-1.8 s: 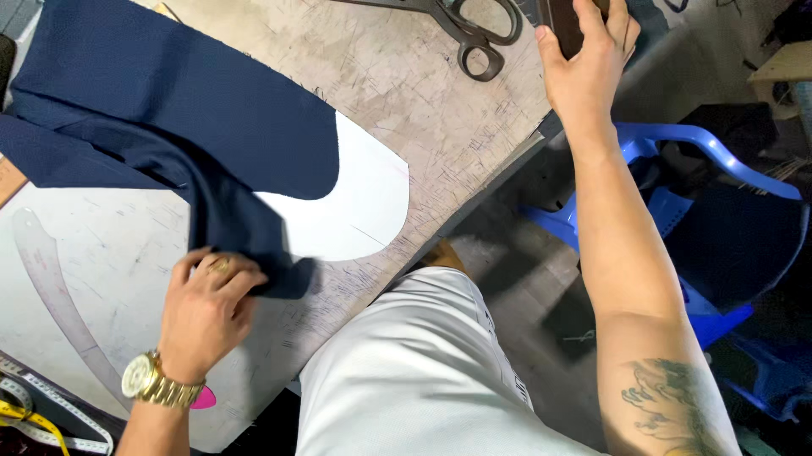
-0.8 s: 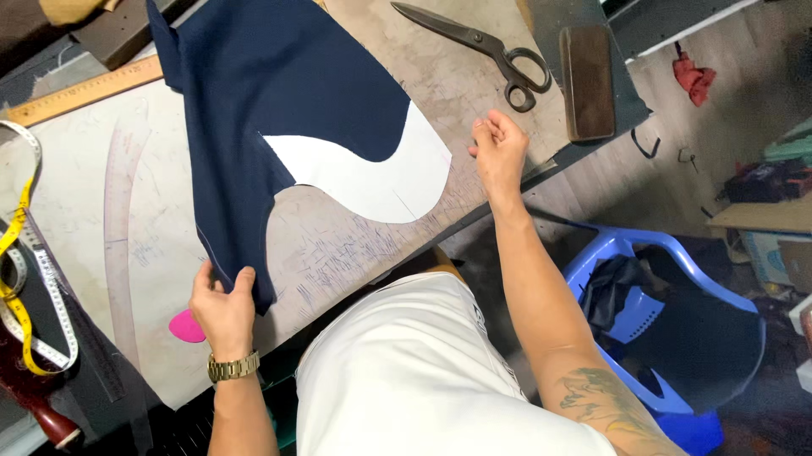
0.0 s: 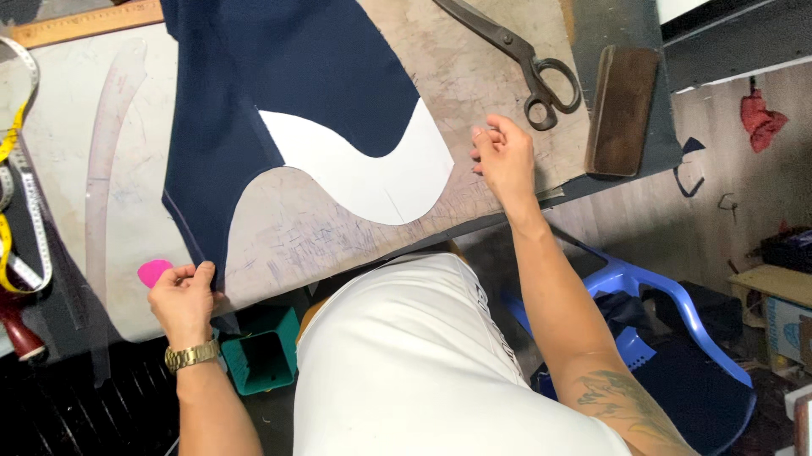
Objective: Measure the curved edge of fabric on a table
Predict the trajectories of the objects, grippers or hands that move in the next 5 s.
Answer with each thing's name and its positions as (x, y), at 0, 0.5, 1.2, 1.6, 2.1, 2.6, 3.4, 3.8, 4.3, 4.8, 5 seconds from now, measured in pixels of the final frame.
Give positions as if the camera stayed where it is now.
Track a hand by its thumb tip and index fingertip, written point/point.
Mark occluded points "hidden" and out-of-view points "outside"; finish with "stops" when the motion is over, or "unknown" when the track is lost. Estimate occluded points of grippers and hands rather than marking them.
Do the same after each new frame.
yellow and white measuring tape: (13, 142) (13, 142) (13, 142) (19, 152) (11, 160) outside outside (36, 166) (219, 202) (291, 223) (298, 225)
left hand: (208, 266)/(198, 269) (192, 253)/(186, 222) (57, 263)/(57, 248) outside (27, 226)/(42, 226) outside (229, 197)/(238, 188) (356, 255)/(361, 243) (427, 218)/(427, 208) (441, 187)/(442, 184) (442, 184)/(442, 182)
right hand: (475, 130)/(486, 121) (394, 150)/(404, 129) (406, 181)/(411, 167) (402, 210)/(407, 199) (406, 232)/(410, 222) (403, 235)/(409, 227) (278, 237)/(274, 226) (365, 242)/(363, 255) (451, 221)/(437, 203) (461, 174)/(460, 176) (453, 174)/(456, 178)

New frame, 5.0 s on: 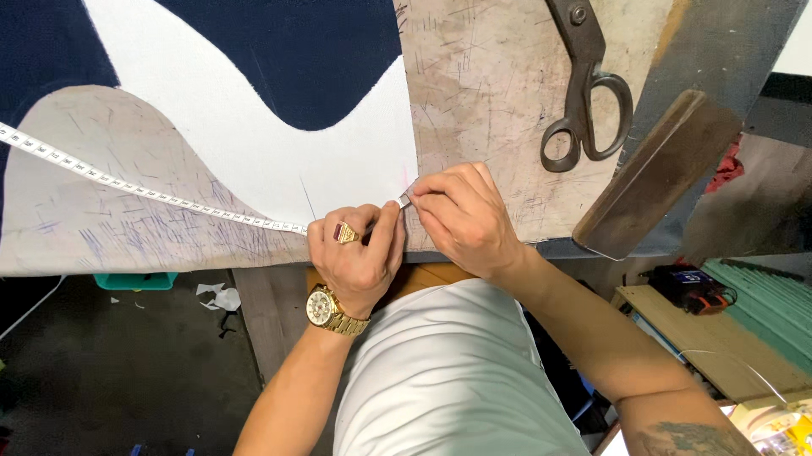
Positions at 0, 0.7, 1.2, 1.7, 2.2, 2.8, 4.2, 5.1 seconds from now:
yellow and white measuring tape: (146, 194) (135, 193) (107, 186) (83, 186) (67, 179) (31, 166) (73, 169) (82, 166)
left hand: (394, 208)/(395, 206) (391, 206)/(393, 205) (360, 232)/(358, 228) (352, 234)/(352, 233) (353, 234)/(353, 233) (308, 249)/(314, 243) (284, 236)/(285, 233) (280, 229)/(287, 230)
right hand: (415, 199)/(417, 206) (406, 205)/(405, 213) (390, 220)/(403, 218) (389, 214)/(404, 216) (351, 244)/(365, 239) (353, 243)/(372, 241) (327, 245)/(339, 252) (336, 245)/(345, 253)

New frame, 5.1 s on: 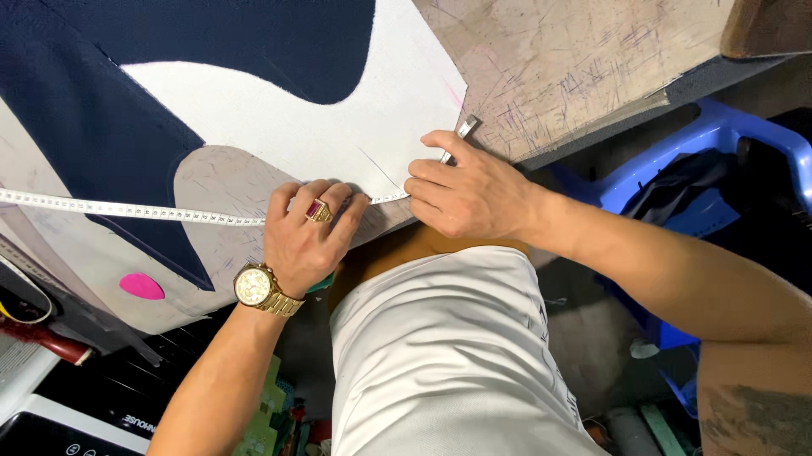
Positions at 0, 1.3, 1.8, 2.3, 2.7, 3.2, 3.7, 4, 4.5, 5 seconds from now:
yellow and white measuring tape: (178, 214) (94, 227) (73, 225) (37, 225) (25, 230) (13, 230) (4, 232) outside outside outside
left hand: (355, 202)/(363, 200) (314, 205)/(321, 199) (309, 202)/(314, 199) (269, 190)/(275, 185) (268, 188)/(274, 182) (266, 190)/(274, 181) (240, 169)/(249, 169) (241, 172)/(251, 168) (234, 169)/(244, 161) (199, 160)/(201, 154)
right hand: (409, 195)/(423, 198) (369, 209)/(381, 219) (329, 209)/(335, 218) (325, 201)/(332, 218) (325, 203)/(334, 219) (294, 196)/(297, 208) (291, 194)/(300, 210) (295, 191)/(297, 206) (256, 172)/(263, 190) (247, 169)/(257, 188)

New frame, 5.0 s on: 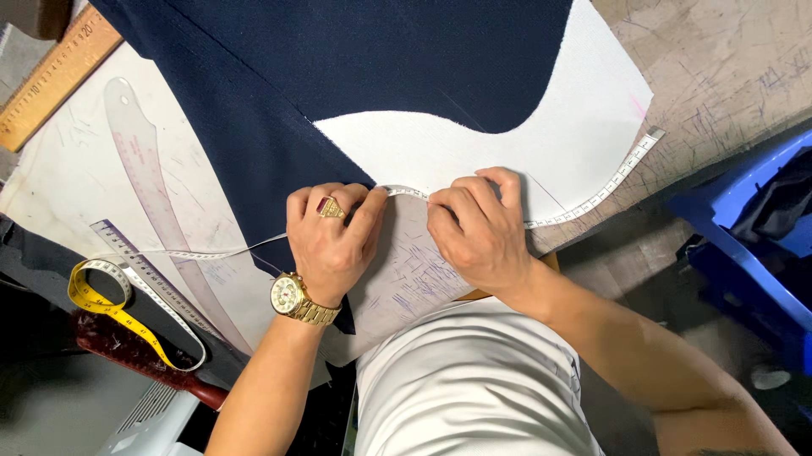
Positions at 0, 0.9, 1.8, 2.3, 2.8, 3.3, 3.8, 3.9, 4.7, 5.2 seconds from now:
yellow and white measuring tape: (209, 256) (208, 250) (241, 239) (226, 253) (220, 250) (218, 251) (215, 283) (219, 283) (221, 284) (229, 289)
left hand: (383, 194)/(386, 188) (380, 184)/(388, 183) (367, 188)/(371, 191) (334, 208)/(344, 209) (329, 199)/(341, 202) (326, 199)/(340, 202) (303, 232)/(316, 231) (299, 234)/(321, 236) (290, 234)/(311, 223) (290, 245)/(305, 232)
right hand: (431, 198)/(438, 216) (433, 196)/(438, 214) (385, 187)/(397, 202) (375, 182)/(390, 197) (382, 184)/(390, 200) (357, 191)/(359, 201) (350, 188)/(363, 201) (353, 188)/(364, 200) (351, 185)/(360, 198) (319, 218)/(344, 215)

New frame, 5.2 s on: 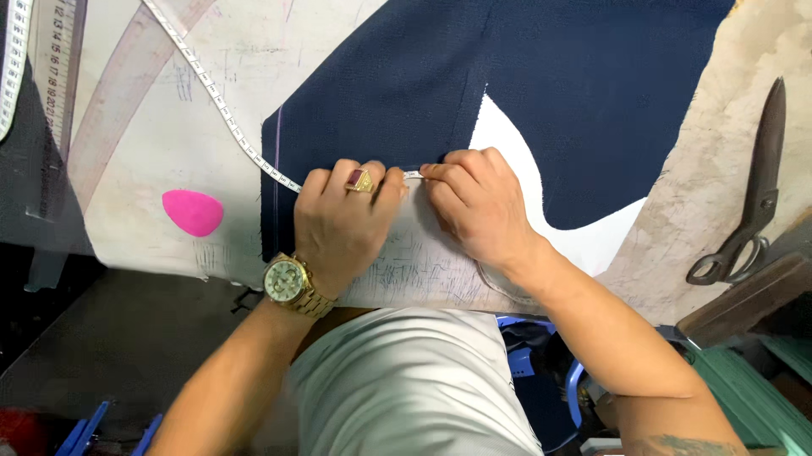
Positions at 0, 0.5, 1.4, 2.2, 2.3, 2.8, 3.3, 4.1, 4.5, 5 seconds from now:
yellow and white measuring tape: (244, 142) (243, 166) (244, 164) (218, 159) (218, 161) (218, 162) (221, 168) (185, 186) (159, 221) (153, 223)
left hand: (389, 179)/(398, 175) (379, 196)/(383, 191) (371, 178)/(381, 178) (331, 205)/(332, 200) (331, 202)/(334, 199) (322, 206)/(333, 203) (326, 196)/(329, 203) (289, 234)/(294, 232) (292, 234)/(302, 222) (279, 237)/(301, 226)
right hand: (427, 178)/(433, 191) (424, 171)/(429, 190) (415, 174)/(420, 184) (383, 178)/(394, 194) (382, 177)/(393, 192) (383, 174)/(393, 193) (385, 176)/(392, 193) (331, 209)/(352, 209) (334, 202)/(354, 210) (310, 227)/(328, 225)

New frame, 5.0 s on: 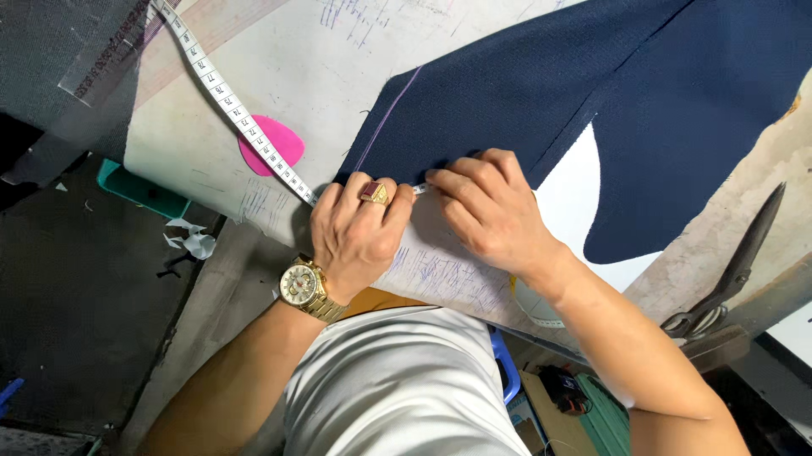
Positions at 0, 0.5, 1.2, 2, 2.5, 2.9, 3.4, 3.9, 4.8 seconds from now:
yellow and white measuring tape: (260, 143) (258, 145) (252, 154) (204, 204) (208, 205) (213, 204) (218, 204) (216, 196) (202, 194)
left hand: (392, 198)/(402, 194) (363, 217)/(365, 213) (360, 217)/(363, 215) (303, 239)/(313, 234) (308, 240)/(311, 238) (311, 238)/(312, 241) stops
right hand: (433, 196)/(435, 201) (418, 203)/(426, 200) (392, 217)/(402, 214) (377, 222)/(396, 221) (374, 218)/(392, 221) (375, 218)/(394, 222) stops

